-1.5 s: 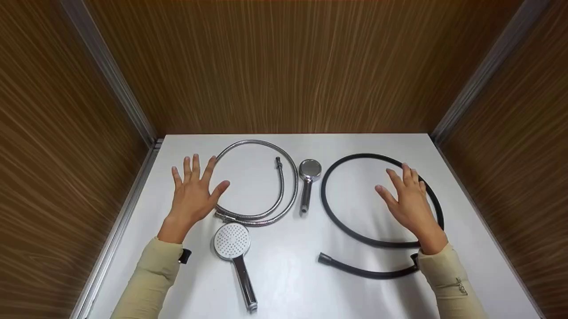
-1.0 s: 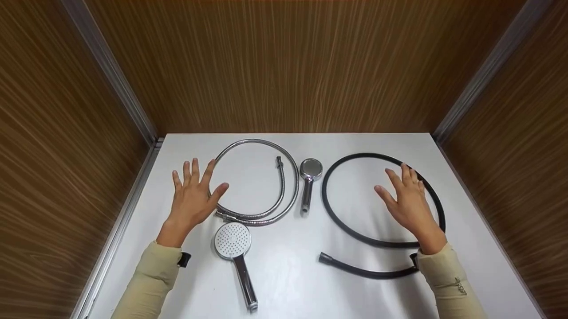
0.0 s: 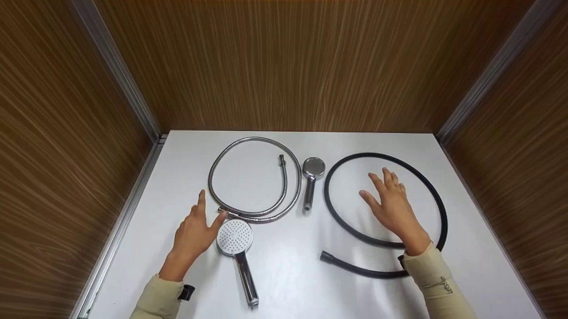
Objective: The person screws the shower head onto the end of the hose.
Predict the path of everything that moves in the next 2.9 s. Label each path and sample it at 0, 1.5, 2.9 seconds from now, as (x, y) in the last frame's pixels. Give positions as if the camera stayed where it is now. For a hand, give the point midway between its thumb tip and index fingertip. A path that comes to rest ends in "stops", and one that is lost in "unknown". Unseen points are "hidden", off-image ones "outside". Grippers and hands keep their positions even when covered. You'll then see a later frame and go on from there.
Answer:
left hand: (219, 200) (237, 262) (247, 264)
right hand: (370, 182) (314, 191) (292, 199)

